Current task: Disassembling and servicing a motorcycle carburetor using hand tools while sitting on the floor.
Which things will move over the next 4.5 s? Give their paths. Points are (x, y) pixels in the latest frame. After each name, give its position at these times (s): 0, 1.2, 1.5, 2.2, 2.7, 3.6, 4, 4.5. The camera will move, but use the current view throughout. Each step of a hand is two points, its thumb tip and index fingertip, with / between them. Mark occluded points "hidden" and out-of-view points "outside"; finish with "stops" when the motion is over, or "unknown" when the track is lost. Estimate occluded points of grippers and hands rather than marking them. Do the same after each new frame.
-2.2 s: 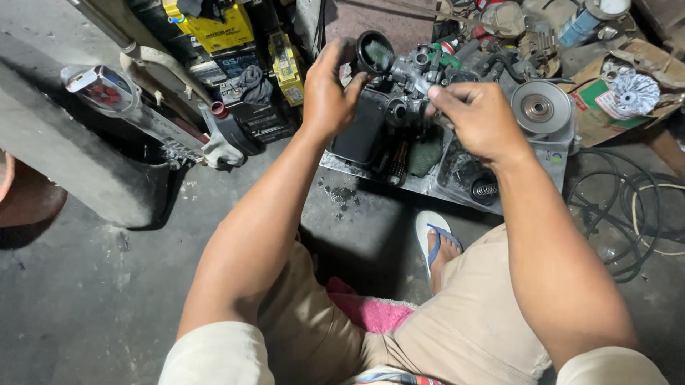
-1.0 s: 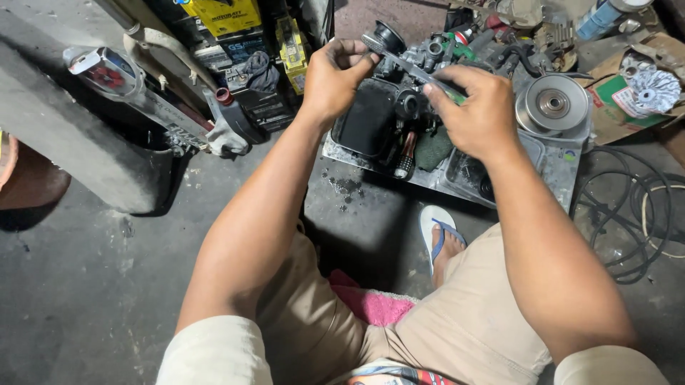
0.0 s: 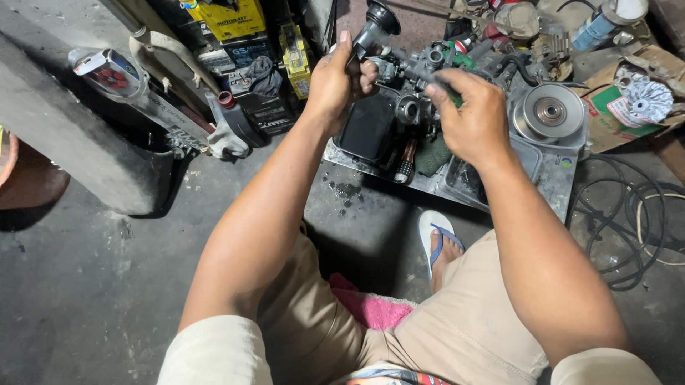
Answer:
toothbrush with green grip: (415, 68) (413, 71) (418, 63) (416, 71) (420, 71) (428, 56) (454, 42) (427, 62)
left hand: (343, 33)/(369, 56) (374, 59)/(370, 27) (366, 53)/(364, 26) (367, 50)/(366, 26) (365, 50)/(359, 23) (363, 47)/(359, 29) (354, 39)/(359, 35) (357, 33)/(365, 44)

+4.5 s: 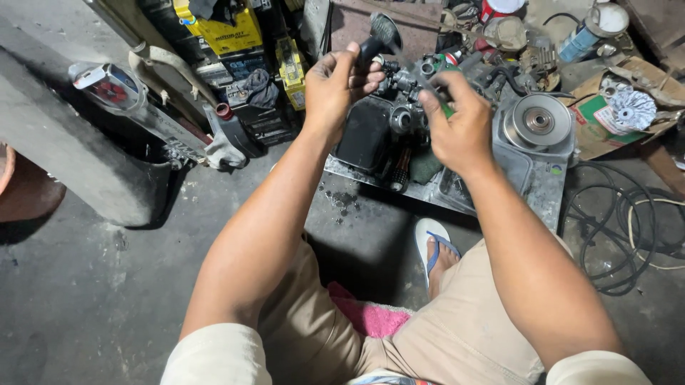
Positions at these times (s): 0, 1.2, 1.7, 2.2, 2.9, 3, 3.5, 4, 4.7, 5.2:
left hand: (351, 48)/(359, 58) (380, 57)/(375, 47) (377, 62)/(369, 35) (362, 48)/(360, 39) (372, 72)/(366, 44) (370, 71)/(365, 44) (373, 60)/(355, 37) (364, 58)/(361, 44) (368, 61)/(359, 41) (369, 54)/(354, 41)

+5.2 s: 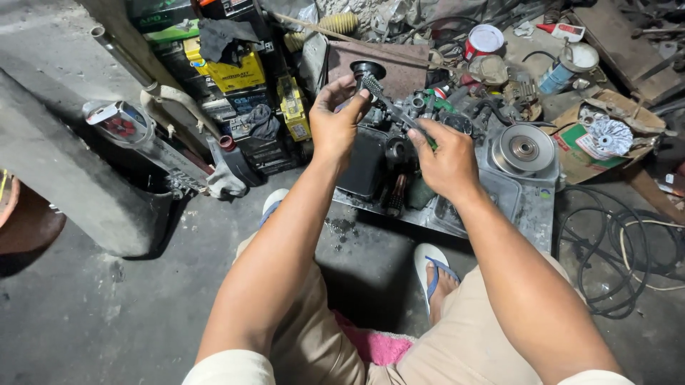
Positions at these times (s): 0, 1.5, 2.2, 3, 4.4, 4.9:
left hand: (363, 90)/(349, 79) (367, 101)/(359, 81) (364, 94)/(351, 71) (361, 93)/(350, 83) (374, 101)/(358, 81) (360, 91)/(346, 77)

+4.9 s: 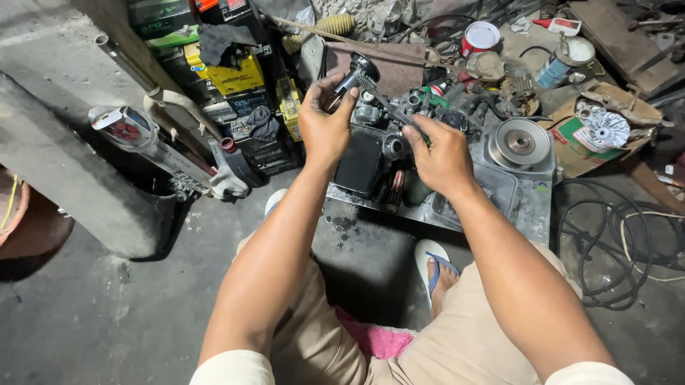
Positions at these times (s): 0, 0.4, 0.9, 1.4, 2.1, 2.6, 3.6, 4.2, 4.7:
black carburetor slide with rubber diaphragm: (355, 77) (357, 79) (359, 76) (361, 78) (340, 72) (337, 69) (339, 71) (353, 79) (362, 80)
left hand: (355, 91)/(341, 78) (354, 94)/(341, 79) (356, 96)/(351, 78) (364, 93)/(350, 81) (319, 79)/(328, 83) (335, 81)/(338, 86) (318, 72)/(331, 88) (340, 83)/(351, 95) (358, 92)/(354, 87)

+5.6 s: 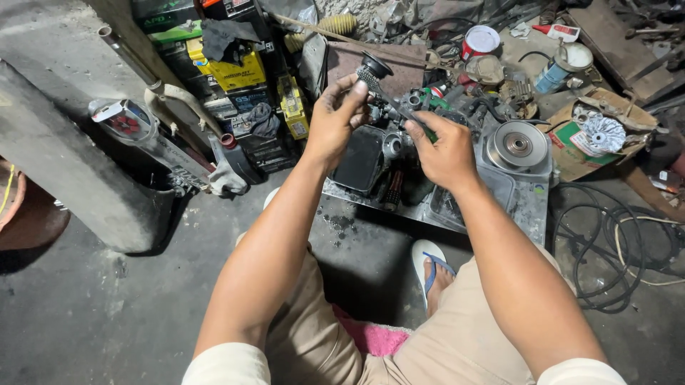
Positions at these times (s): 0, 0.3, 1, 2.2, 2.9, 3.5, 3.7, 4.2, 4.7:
black carburetor slide with rubber diaphragm: (368, 73) (361, 70) (366, 75) (343, 66) (356, 71) (351, 70) (334, 62) (354, 69) (360, 73)
toothbrush with green grip: (398, 107) (401, 107) (398, 109) (403, 103) (390, 121) (391, 118) (396, 111) (376, 166) (372, 176)
left hand: (361, 86)/(359, 79) (347, 82)/(356, 83) (354, 87)/(361, 85) (325, 78)/(342, 75) (334, 79)/(348, 90) (340, 83)/(346, 82) (327, 81)/(330, 76) (357, 96)/(347, 74) (363, 100)/(355, 73)
right hand: (407, 124)/(411, 118) (408, 124)/(412, 117) (407, 126)/(410, 119) (415, 123)/(421, 114) (401, 131)/(404, 127) (404, 132)/(406, 127) (411, 129)/(417, 119) (401, 184)/(397, 181) (403, 196)/(383, 171)

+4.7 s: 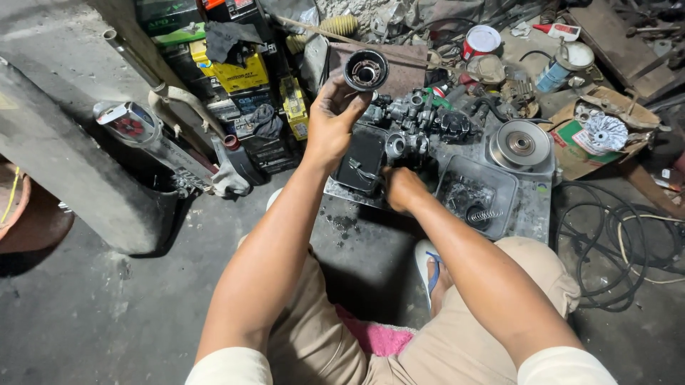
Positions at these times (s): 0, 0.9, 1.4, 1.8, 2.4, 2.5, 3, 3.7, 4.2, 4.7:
black carburetor slide with rubber diaphragm: (363, 74) (364, 73) (368, 79) (371, 82) (370, 79) (368, 78) (376, 87) (363, 81) (370, 87) (366, 98)
toothbrush with green grip: (375, 176) (385, 171) (387, 154) (432, 92) (423, 97) (420, 97) (420, 91) (419, 101) (417, 105) (411, 111)
left hand: (365, 101)/(358, 74) (358, 96)/(357, 82) (353, 93)/(354, 75) (358, 96)/(359, 78) (363, 91)/(363, 75) (360, 87)/(360, 70) (364, 101)/(366, 82) (353, 95)/(355, 74) (357, 99)/(359, 79) (362, 110)/(360, 88)
right hand: (406, 197)/(385, 172) (405, 184)/(406, 182) (403, 160)/(408, 165) (455, 99)/(452, 122) (438, 104)/(455, 123) (440, 105)/(452, 125) (433, 98)/(445, 108) (433, 106)/(447, 119) (429, 109)/(448, 118) (421, 125)/(435, 135)

